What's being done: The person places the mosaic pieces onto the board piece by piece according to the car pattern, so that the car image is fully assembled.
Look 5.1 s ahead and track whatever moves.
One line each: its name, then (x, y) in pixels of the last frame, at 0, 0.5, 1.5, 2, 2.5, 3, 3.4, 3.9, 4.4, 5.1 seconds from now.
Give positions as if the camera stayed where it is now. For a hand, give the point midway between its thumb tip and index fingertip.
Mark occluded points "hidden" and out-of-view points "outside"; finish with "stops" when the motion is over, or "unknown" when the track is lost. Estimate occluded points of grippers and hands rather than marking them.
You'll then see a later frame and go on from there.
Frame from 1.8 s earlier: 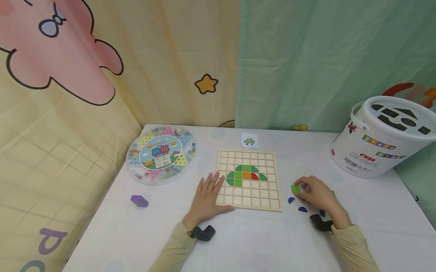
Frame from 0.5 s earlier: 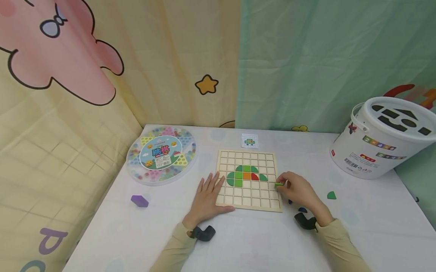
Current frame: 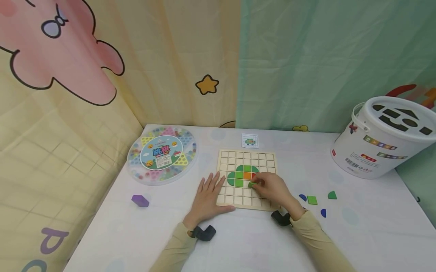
light green square tile: (312, 200) (312, 200) (312, 200) (312, 200) (312, 200) (312, 199) (311, 197) (308, 194) (309, 195) (294, 186)
right hand: (252, 187) (246, 183) (246, 185) (248, 187) (284, 185) (310, 199) (310, 201) (309, 197) (309, 198) (294, 188)

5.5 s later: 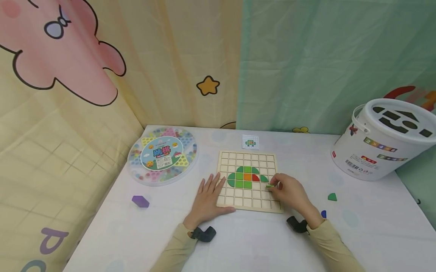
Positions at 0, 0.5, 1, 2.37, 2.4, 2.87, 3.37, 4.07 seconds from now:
light green square tile: (270, 187) (257, 186) stops
right hand: (270, 189) (258, 187) (257, 187) (256, 187) (256, 187) (272, 188) (316, 189) (333, 202)

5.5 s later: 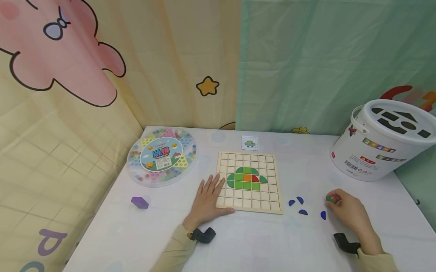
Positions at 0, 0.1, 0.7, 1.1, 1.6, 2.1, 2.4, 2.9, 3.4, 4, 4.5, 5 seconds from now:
dark green quarter-circle tile: (330, 199) (327, 197) (290, 190) (275, 187) (265, 185) stops
right hand: (328, 202) (326, 201) (290, 193) (273, 190) (266, 189) (265, 186) (265, 186) (264, 187) (266, 188) (262, 190) stops

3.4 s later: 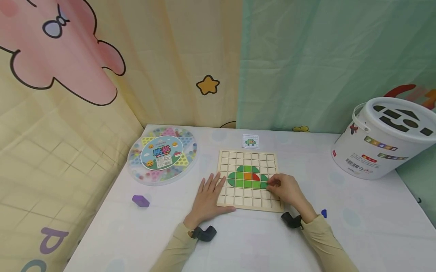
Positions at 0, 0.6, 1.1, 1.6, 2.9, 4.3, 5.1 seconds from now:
blue semicircle tile: (301, 199) (301, 199) (301, 199) (301, 199) (301, 199) (302, 197) (292, 190)
right hand: (267, 187) (263, 188) (261, 188) (263, 188) (290, 183) (302, 201) (290, 194)

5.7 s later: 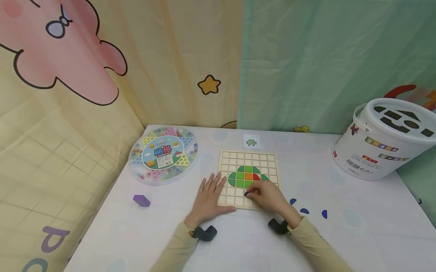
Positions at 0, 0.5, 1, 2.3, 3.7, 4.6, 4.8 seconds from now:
blue semicircle tile: (247, 193) (238, 191) stops
right hand: (246, 197) (237, 193) (237, 193) (259, 195) (292, 204) (294, 204) (292, 200)

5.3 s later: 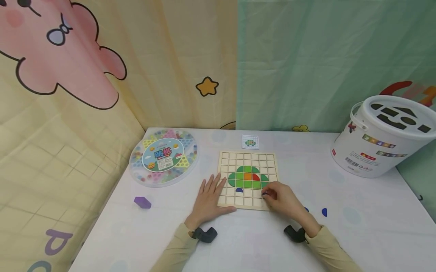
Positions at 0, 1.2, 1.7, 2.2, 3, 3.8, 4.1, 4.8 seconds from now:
blue semicircle tile: (265, 194) (238, 193) stops
right hand: (263, 197) (237, 195) (238, 196) (238, 195) (264, 190) (301, 212) stops

